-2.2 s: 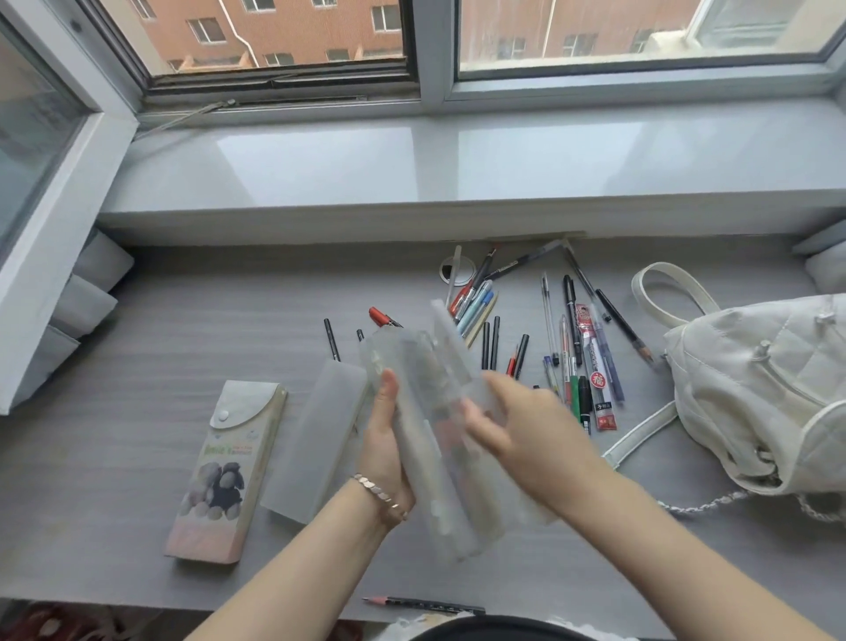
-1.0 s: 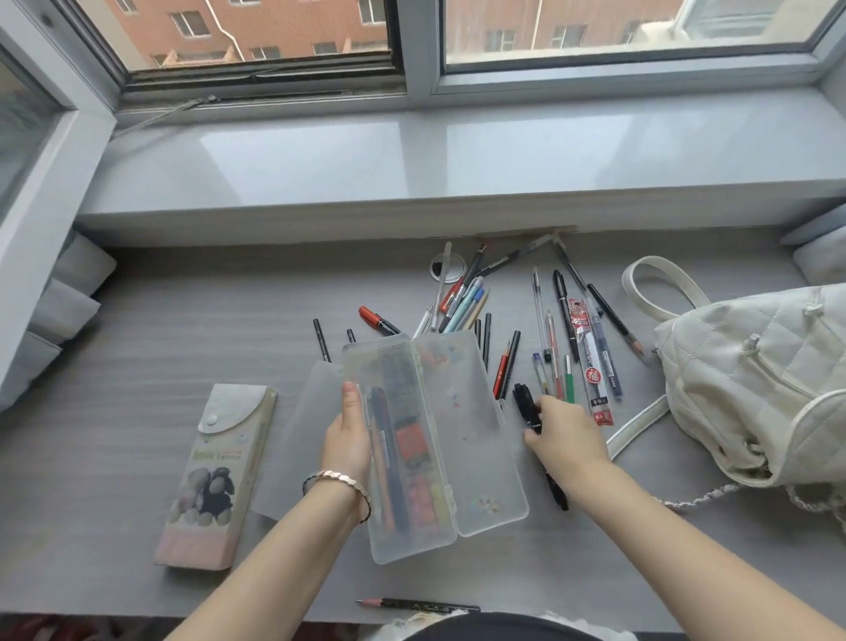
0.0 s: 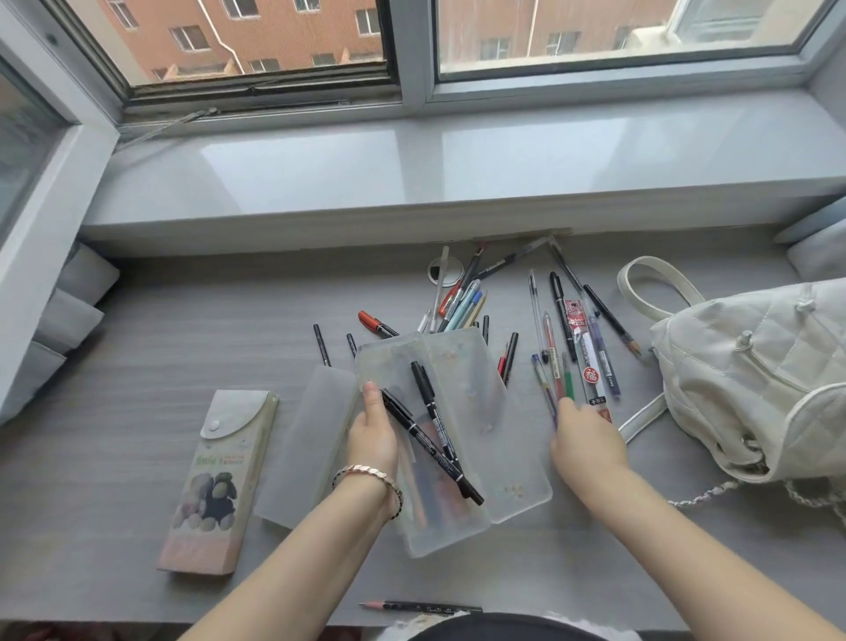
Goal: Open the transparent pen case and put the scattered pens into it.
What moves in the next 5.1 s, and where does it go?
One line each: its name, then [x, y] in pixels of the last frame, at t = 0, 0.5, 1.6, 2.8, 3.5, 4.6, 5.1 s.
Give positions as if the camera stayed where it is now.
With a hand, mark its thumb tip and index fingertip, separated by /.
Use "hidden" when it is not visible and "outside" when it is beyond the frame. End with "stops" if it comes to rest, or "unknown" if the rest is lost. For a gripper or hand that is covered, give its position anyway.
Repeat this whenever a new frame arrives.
transparent pen case with stickers: [449, 440] [447, 447] [464, 446] [419, 439] [378, 437] [360, 416] [333, 408]
blue gel pen: [546, 394] [503, 400] [333, 435] stops
red and white refill packet: [587, 359] [587, 359] [574, 338] [301, 431] stops
slim black pen: [509, 359] [509, 359] [509, 359] [509, 359] [455, 376] [301, 421] [301, 421]
left hand: [367, 379]/[378, 401] [371, 383]/[379, 407] [392, 373]/[400, 397] [346, 381]/[384, 410] [294, 377]/[331, 397] [273, 349]/[314, 371] [250, 352]/[303, 381]
right hand: [569, 430]/[566, 417] [464, 411]/[459, 405] [570, 367]/[575, 373] [493, 380]/[512, 372] [484, 376]/[472, 376] [390, 315]/[384, 309] [423, 329]/[419, 331]

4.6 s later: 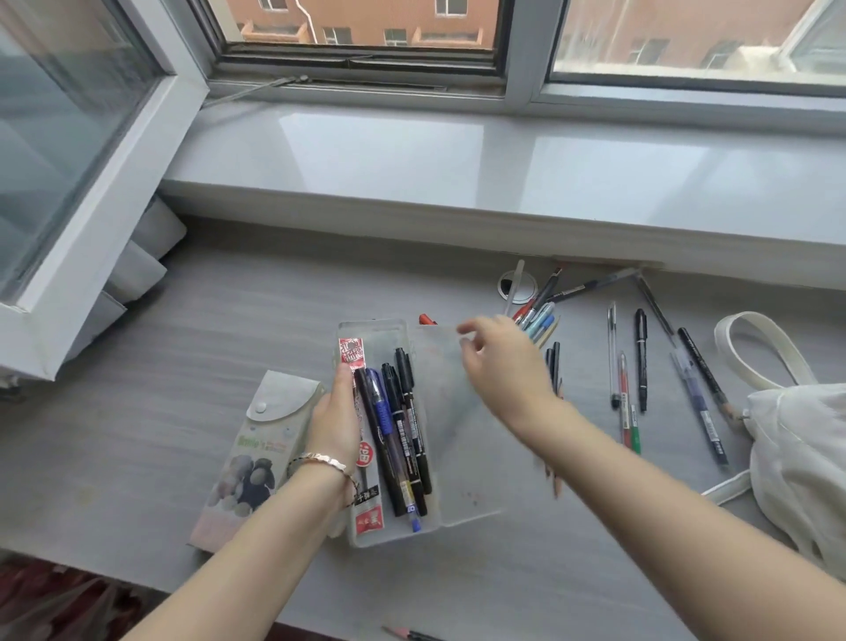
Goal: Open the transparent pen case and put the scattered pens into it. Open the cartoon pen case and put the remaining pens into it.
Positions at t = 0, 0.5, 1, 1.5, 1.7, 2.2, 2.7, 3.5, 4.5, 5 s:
transparent pen case with stickers: [416, 434] [391, 421] [414, 435] [512, 484] [507, 477] [503, 467] [505, 479] [517, 473] [344, 441] [279, 428]
cartoon pen case: [256, 460] [256, 460] [256, 460] [256, 460] [256, 460] [256, 460] [256, 460] [271, 438] [294, 418] [441, 453]
white and pale green pen: hidden [506, 361] [517, 353] [481, 454] [476, 446] [469, 491] hidden hidden hidden hidden
left hand: [342, 350]/[371, 373] [319, 349]/[359, 382] [343, 357]/[377, 382] [443, 388]/[501, 427] [449, 391]/[512, 440] [459, 389]/[489, 416] [457, 385]/[520, 418] [305, 441]/[261, 403] [320, 431]/[267, 366] [448, 510]/[442, 415]
right hand: [464, 332]/[456, 322] [486, 346]/[479, 346] [510, 337]/[524, 318] [471, 440]/[474, 361] [479, 475]/[484, 418] [545, 444]/[542, 414] [507, 497]/[490, 485] [528, 475]/[529, 467] [343, 416]/[378, 361] [587, 402]/[574, 414]

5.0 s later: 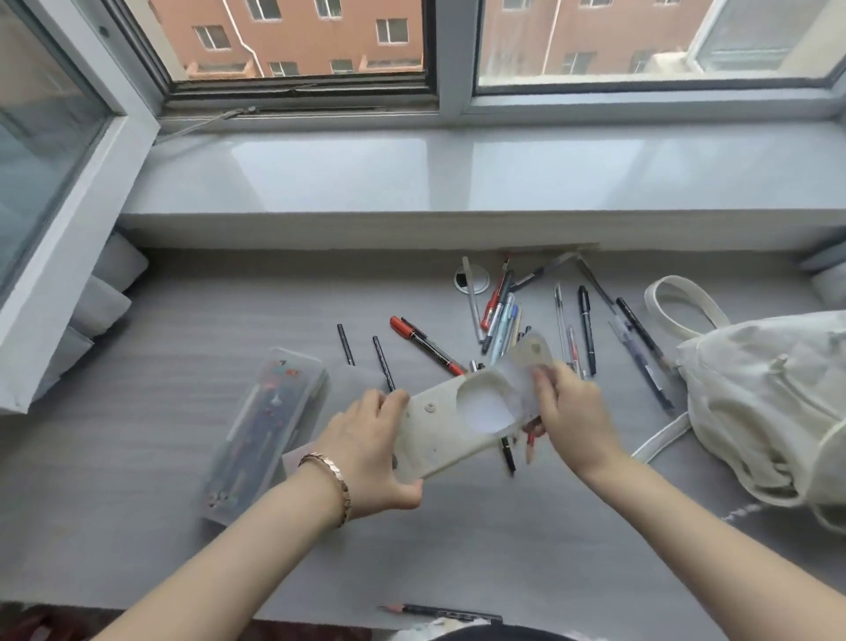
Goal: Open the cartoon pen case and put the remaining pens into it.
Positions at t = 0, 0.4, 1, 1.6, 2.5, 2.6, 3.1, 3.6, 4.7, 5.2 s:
cartoon pen case: [416, 436] [429, 445] [402, 442] [400, 406] [447, 423] [446, 425] [347, 387] [352, 406] [410, 410] [412, 392]
black marker and light blue pen: hidden hidden [499, 408] [503, 298] [483, 327] [480, 343] [368, 279] stops
red-capped marker: [428, 346] [428, 346] [428, 346] [428, 346] [428, 346] [428, 346] [417, 329] [448, 338] [442, 319] [444, 328]
left hand: [423, 477]/[411, 396] [431, 427]/[410, 410] [392, 363]/[388, 396] [384, 346]/[392, 360] [443, 362]/[450, 378] [440, 364]/[446, 383] [314, 329]/[322, 352] [320, 345]/[326, 363] [391, 348]/[400, 368] [391, 334]/[401, 351]
right hand: [537, 366]/[528, 379] [593, 319]/[580, 333] [492, 403]/[498, 401] [502, 322]/[507, 331] [483, 298]/[504, 259] [471, 319]/[463, 296] [424, 341]/[419, 328] [439, 333]/[432, 320] [435, 283]/[437, 247] [413, 309]/[422, 286]

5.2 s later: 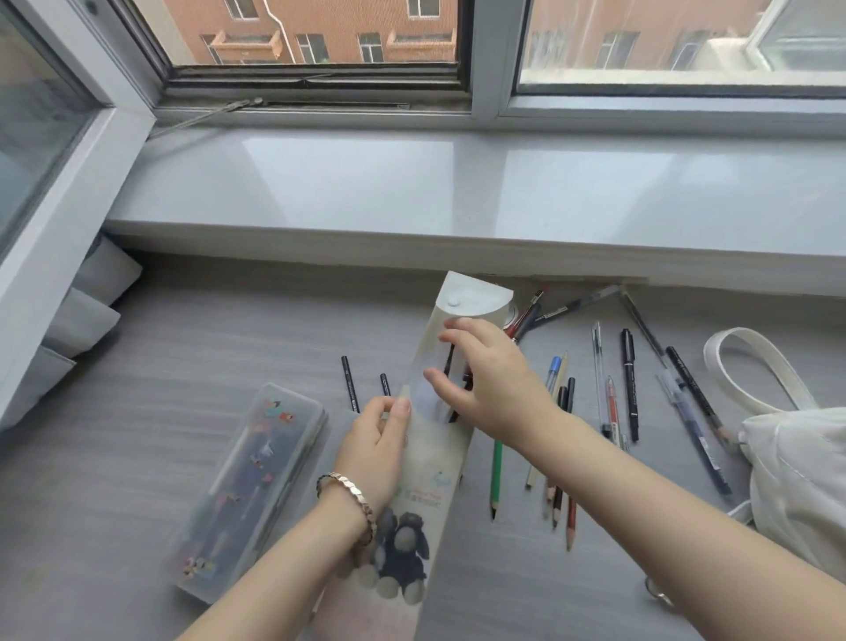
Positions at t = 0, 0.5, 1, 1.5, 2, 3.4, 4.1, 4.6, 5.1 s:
cartoon pen case: [420, 469] [392, 449] [399, 440] [420, 464] [459, 509] [420, 438] [472, 576] [491, 588] [526, 635]
red-capped marker: [463, 390] [655, 482] stops
red and black gel pens: [526, 317] [508, 346] [513, 342] [566, 303] [503, 439] [572, 433] stops
white pen: [490, 331] [490, 331] [490, 331] [490, 331] [490, 331] [598, 319] [651, 382] [706, 447] [541, 467]
dark pen with clear cap: [578, 304] [578, 304] [578, 304] [578, 304] [578, 304] [568, 300] [509, 486] [509, 486] hidden
left hand: [399, 391]/[410, 414] [365, 375]/[374, 391] [374, 371]/[387, 390] [407, 392]/[408, 421] [446, 423]/[461, 430] [398, 365]/[404, 350] [463, 482]/[477, 456] [489, 492]/[507, 475] [533, 529]/[556, 504]
right hand: [428, 364]/[439, 332] [512, 334]/[537, 324] [562, 376]/[527, 364] [551, 273]/[549, 263] [499, 371]/[485, 371] [581, 317]/[548, 287] [571, 467]/[525, 403] [709, 444]/[655, 501] [632, 486]/[645, 472]

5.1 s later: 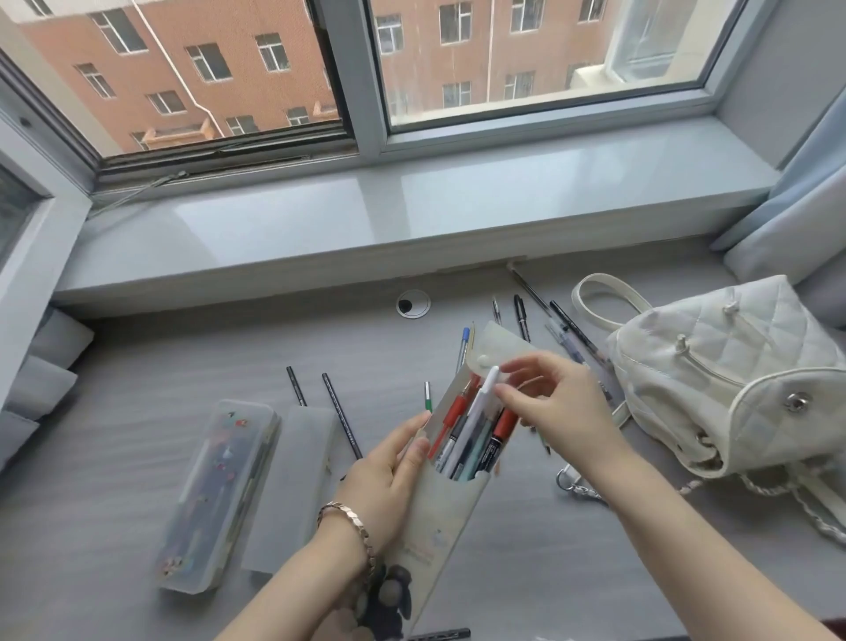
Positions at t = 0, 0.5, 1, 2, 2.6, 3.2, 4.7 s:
cartoon pen case: [434, 509] [437, 495] [432, 437] [440, 448] [439, 444] [415, 414] [391, 426]
white pen: [471, 420] [458, 384] stops
bunch of frosted gel pens: [568, 346] [568, 346] [553, 340] [473, 317] [447, 353] [426, 387] [426, 387]
clear ballpoint pen: [491, 324] [491, 324] [491, 324] [491, 324] [491, 324] [491, 324] [488, 299]
left hand: [429, 433]/[442, 410] [428, 423]/[442, 406] [414, 374]/[418, 357] [427, 383]/[437, 366] [424, 380]/[433, 361] [401, 355]/[412, 342] [370, 366]/[377, 354]
right hand: [495, 385]/[497, 369] [509, 386]/[501, 380] [557, 357]/[557, 340] [465, 325]/[464, 295] [466, 305]/[463, 285] [468, 262]/[460, 260] [485, 311]/[488, 312]

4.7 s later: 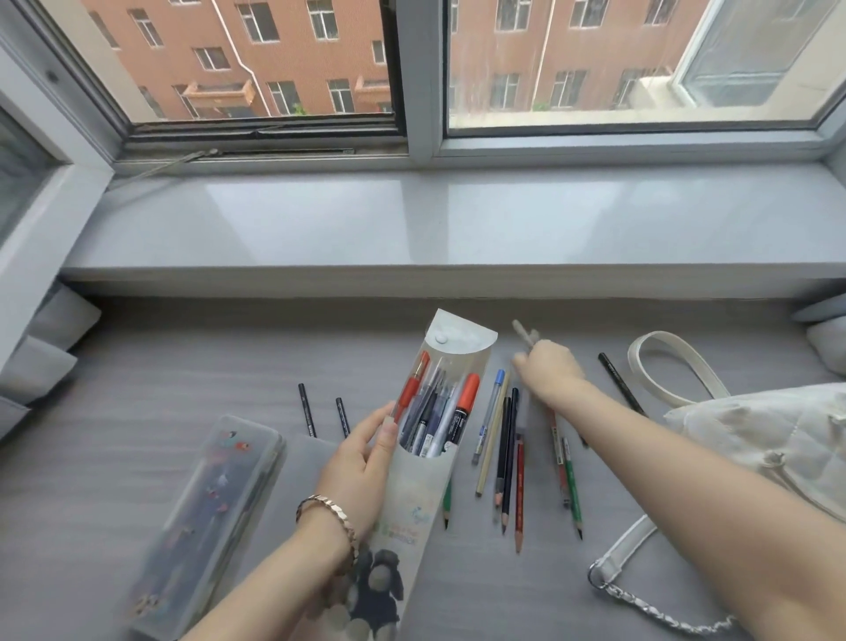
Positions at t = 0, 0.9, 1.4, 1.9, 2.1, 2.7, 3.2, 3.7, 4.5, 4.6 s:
cartoon pen case: [410, 492] [443, 550] [417, 535] [436, 561] [442, 568] [435, 591] [436, 594] [434, 603] [324, 546] [323, 551]
clear ballpoint pen: [531, 341] [467, 468] [448, 448] hidden hidden hidden hidden hidden hidden hidden
black twin-tip marker: [572, 395] [572, 395] [567, 379] [507, 448] [476, 483] [482, 477] [494, 491] [495, 495] [344, 446] [344, 446]
blue-capped clear pen: [488, 416] [488, 416] [488, 416] [488, 416] [488, 416] [488, 416] [488, 416] [488, 416] [482, 420] [506, 393]
left hand: [395, 418]/[404, 398] [430, 469]/[446, 449] [402, 458]/[412, 436] [432, 481]/[445, 456] [439, 483]/[450, 462] [439, 507]/[447, 483] [441, 512]/[437, 530] [458, 535]/[439, 536] [309, 457]/[313, 496] [312, 463]/[317, 503]
right hand: [527, 355]/[529, 354] [477, 442]/[464, 407] [568, 396]/[574, 381] [487, 454]/[537, 362] [487, 443]/[501, 408] [490, 452]/[496, 422] [505, 458]/[520, 417] [504, 466]/[527, 437] [486, 401]/[494, 415] [501, 383]/[502, 402]

